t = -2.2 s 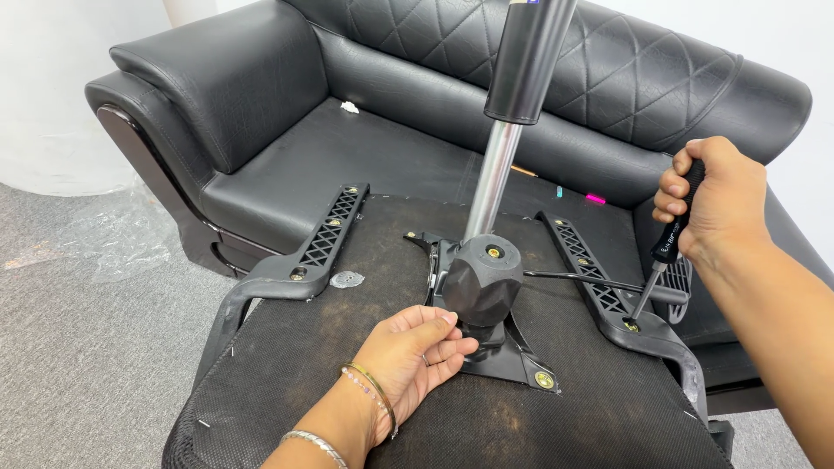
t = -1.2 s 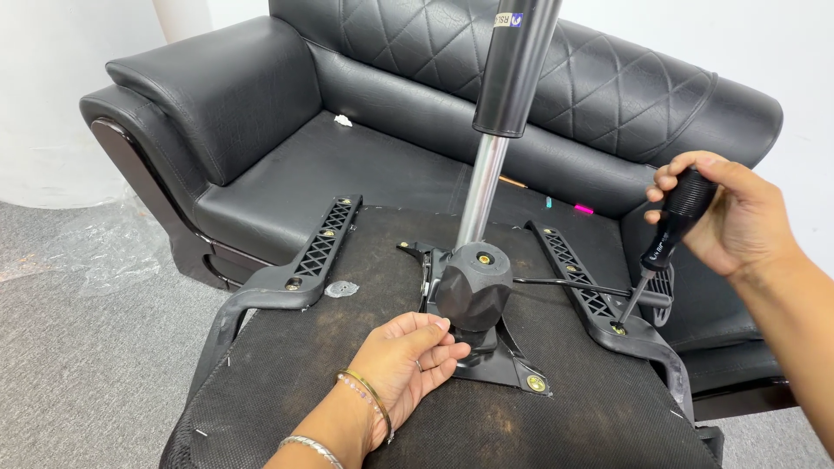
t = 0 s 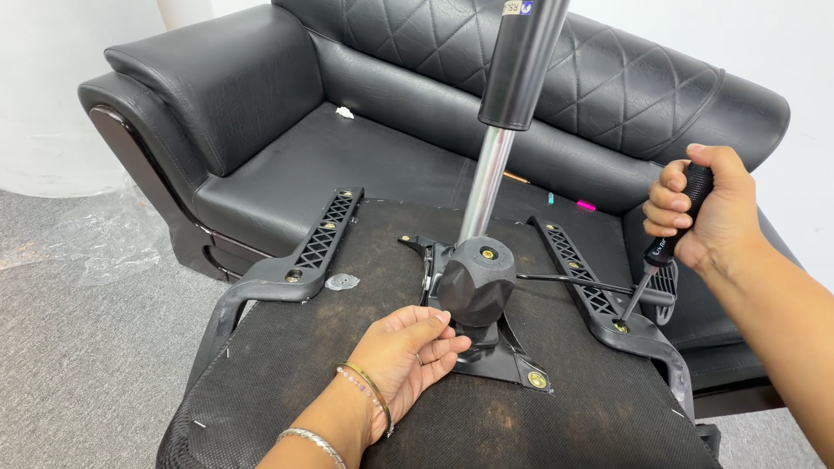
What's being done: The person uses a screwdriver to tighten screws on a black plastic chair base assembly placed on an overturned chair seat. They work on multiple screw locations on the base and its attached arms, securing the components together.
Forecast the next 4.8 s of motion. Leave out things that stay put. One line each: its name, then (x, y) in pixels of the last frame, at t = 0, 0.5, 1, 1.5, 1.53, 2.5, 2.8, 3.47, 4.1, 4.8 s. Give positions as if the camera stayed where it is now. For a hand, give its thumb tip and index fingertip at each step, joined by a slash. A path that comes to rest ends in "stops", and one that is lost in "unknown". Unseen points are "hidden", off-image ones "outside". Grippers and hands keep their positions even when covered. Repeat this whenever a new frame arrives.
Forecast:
black-handled screwdriver: (665, 242) (663, 244) (660, 245) (657, 246) (661, 246) (671, 248) (671, 248) (682, 247) (655, 244) (675, 250)
left hand: (442, 311)/(442, 322) (444, 310)/(444, 321) (443, 312)/(439, 307) (465, 338)/(435, 282) (464, 337)/(435, 282) (460, 332)/(439, 295) (461, 331)/(439, 291) (460, 330)/(436, 296) stops
right hand: (694, 147)/(690, 188) (691, 151)/(683, 184) (688, 150)/(677, 183) (681, 163)/(661, 191) (686, 164)/(665, 191) (702, 152)/(700, 179) (706, 158)/(701, 182) (731, 164)/(708, 179) (659, 149)/(673, 179) (718, 149)/(716, 180)

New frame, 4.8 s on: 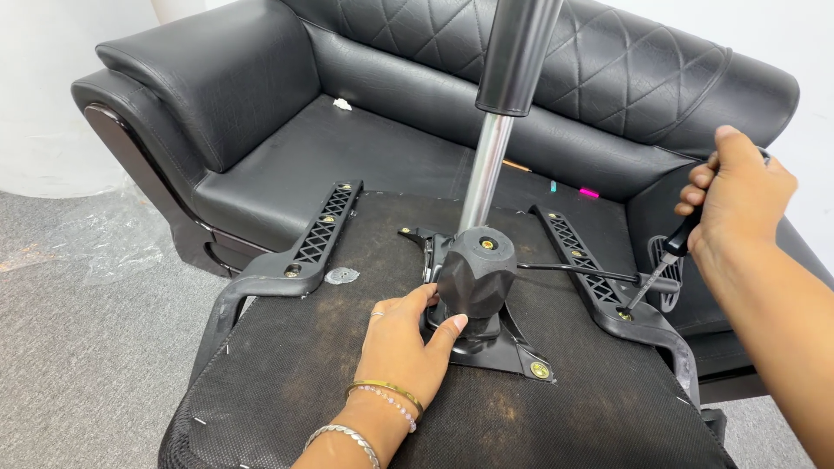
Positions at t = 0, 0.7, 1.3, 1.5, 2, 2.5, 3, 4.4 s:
right hand: (724, 133)/(722, 165) (690, 134)/(694, 166) (712, 135)/(724, 155) (725, 125)/(717, 150) (700, 137)/(697, 157) (706, 123)/(714, 142) (729, 159)/(695, 152) (681, 158)/(692, 170)

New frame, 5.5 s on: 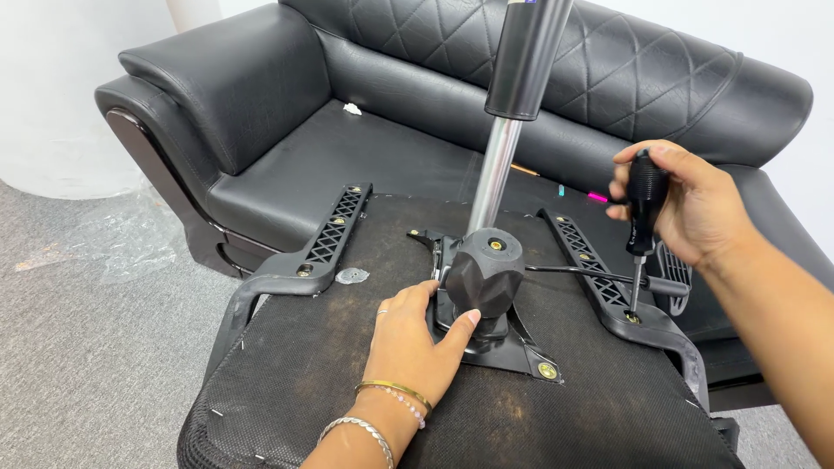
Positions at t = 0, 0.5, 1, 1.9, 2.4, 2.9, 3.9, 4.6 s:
black-handled screwdriver: (641, 232) (665, 230) (660, 235) (672, 228) (671, 230) (673, 234) (685, 233) (675, 235)
right hand: (660, 149)/(628, 158) (684, 137)/(680, 169) (677, 139)/(668, 163) (706, 132)/(679, 142) (718, 154)/(693, 163) (712, 142)/(695, 161) (728, 137)/(707, 150) (706, 137)/(704, 161)

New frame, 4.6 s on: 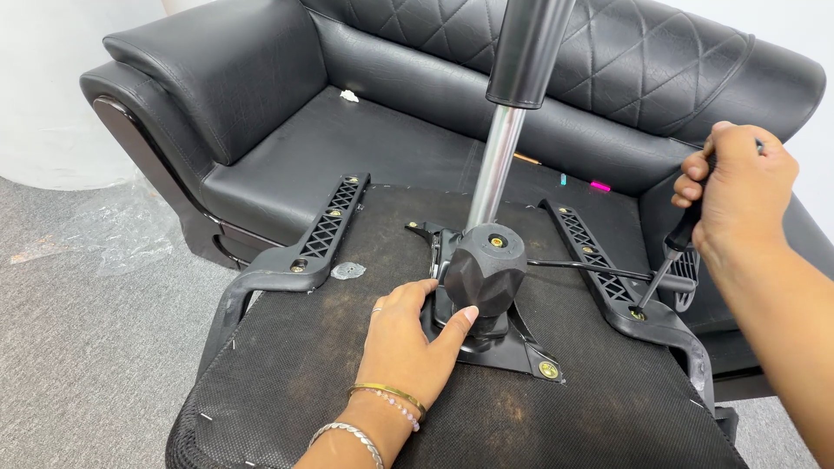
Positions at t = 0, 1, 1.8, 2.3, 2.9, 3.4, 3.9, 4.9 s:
black-handled screwdriver: (684, 229) (690, 230) (676, 244) (716, 229) (684, 231) (659, 233) (672, 225) (684, 227)
right hand: (720, 127)/(717, 153) (735, 135)/(717, 153) (709, 128)/(714, 146) (779, 120)/(776, 143) (712, 127)/(711, 150) (649, 134)/(665, 149) (708, 141)/(684, 140) (689, 136)/(712, 133)

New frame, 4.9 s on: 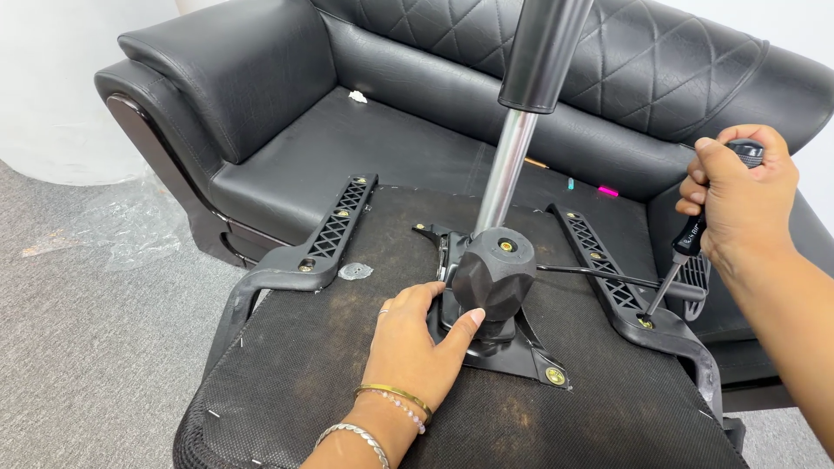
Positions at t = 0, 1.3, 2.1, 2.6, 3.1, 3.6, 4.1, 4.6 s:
black-handled screwdriver: (692, 234) (696, 232) (691, 235) (685, 242) (709, 182) (656, 189) (649, 189) (649, 191)
right hand: (699, 143)/(722, 141) (739, 143)/(716, 146) (707, 134)/(722, 160) (700, 140)/(709, 158) (774, 87)/(783, 107) (676, 109)/(689, 121) (663, 115)/(674, 124) (664, 117)/(678, 128)

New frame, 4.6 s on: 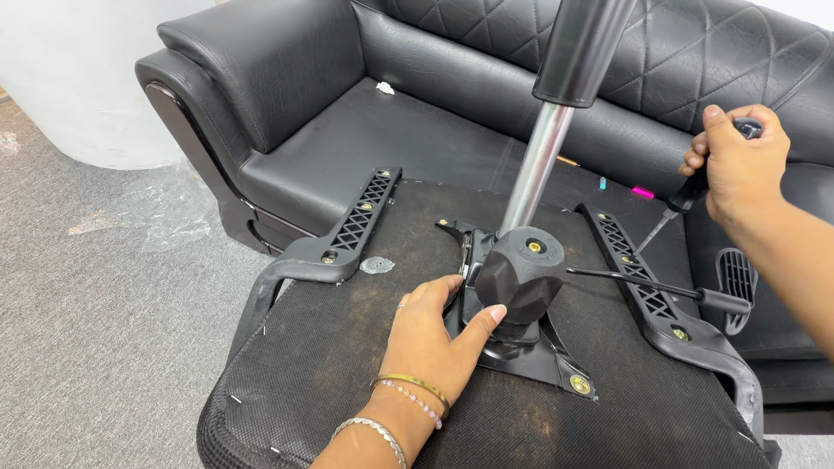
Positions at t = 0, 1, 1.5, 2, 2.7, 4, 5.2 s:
black-handled screwdriver: (688, 194) (693, 200) (671, 205) (695, 203) (688, 208) (695, 216) (693, 221)
left hand: (501, 313)/(457, 277) (502, 320)/(460, 282) (500, 317)/(458, 286) (498, 319)/(457, 287) (499, 325)/(456, 291) stops
right hand: (710, 114)/(725, 126) (719, 196)/(702, 188) (689, 185)/(697, 176) (708, 182)/(731, 181) (694, 178)/(720, 188) (703, 195)/(704, 205) (713, 208)/(704, 210)

